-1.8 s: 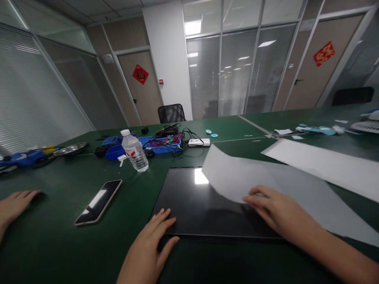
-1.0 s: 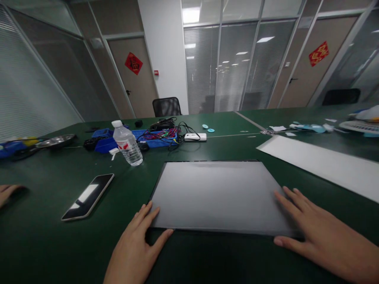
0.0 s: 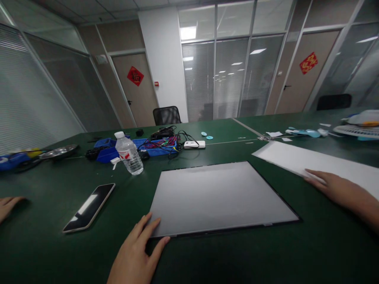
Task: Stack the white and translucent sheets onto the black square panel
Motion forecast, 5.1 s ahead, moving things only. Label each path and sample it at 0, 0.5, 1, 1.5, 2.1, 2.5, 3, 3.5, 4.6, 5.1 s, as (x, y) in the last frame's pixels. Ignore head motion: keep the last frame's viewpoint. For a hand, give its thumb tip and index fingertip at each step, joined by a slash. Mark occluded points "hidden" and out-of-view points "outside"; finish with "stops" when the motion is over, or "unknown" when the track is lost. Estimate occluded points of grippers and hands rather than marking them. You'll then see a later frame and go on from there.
translucent plastic sheet: (317, 164) (278, 164) (233, 195) (215, 197) (215, 196) (215, 196) (215, 196) (215, 196) hidden hidden
translucent plastic sheet: hidden (313, 166) (313, 166) (313, 166) (314, 161) (290, 170) (247, 202) (233, 197) (213, 197) (215, 196)
left hand: (161, 234)/(159, 220) (162, 235)/(158, 220) (160, 232)/(146, 208) (162, 236)/(159, 218) (162, 236)/(157, 222) (162, 236)/(158, 222) (161, 236)/(157, 218) (162, 236)/(156, 217) (162, 235)/(159, 219) (161, 235)/(159, 220)
right hand: (310, 176)/(309, 172) (294, 185)/(289, 178) (242, 222)/(222, 218) (239, 217)/(223, 204) (307, 171)/(312, 174) (288, 184)/(283, 179) (249, 239)/(233, 217) (289, 206)/(289, 199) (271, 214)/(264, 195) (288, 197)/(284, 187)

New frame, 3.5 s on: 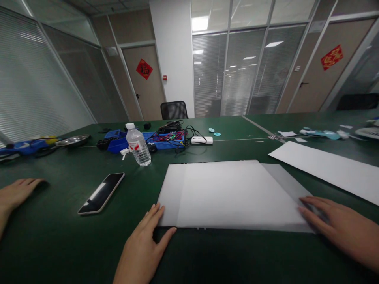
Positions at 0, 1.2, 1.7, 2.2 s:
translucent plastic sheet: (240, 196) (221, 193) stops
right hand: (301, 209)/(300, 202) (282, 215)/(274, 196) (301, 199)/(297, 189) unknown

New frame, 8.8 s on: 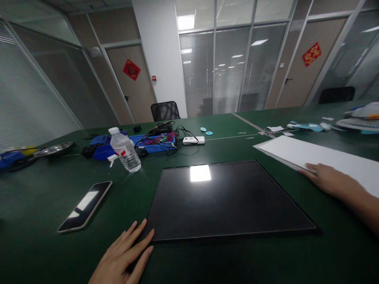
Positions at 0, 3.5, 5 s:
translucent plastic sheet: (275, 155) (266, 177) (221, 196)
left hand: (148, 252)/(154, 232) (143, 245)/(144, 222) (146, 248)/(152, 223)

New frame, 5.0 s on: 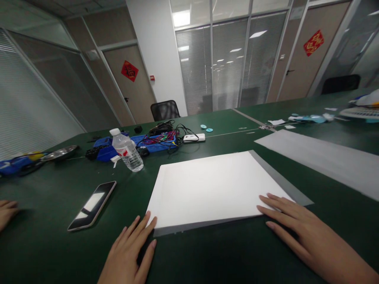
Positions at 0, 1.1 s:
translucent plastic sheet: (222, 191) (213, 190)
right hand: (272, 228)/(257, 208) (276, 215)/(273, 198)

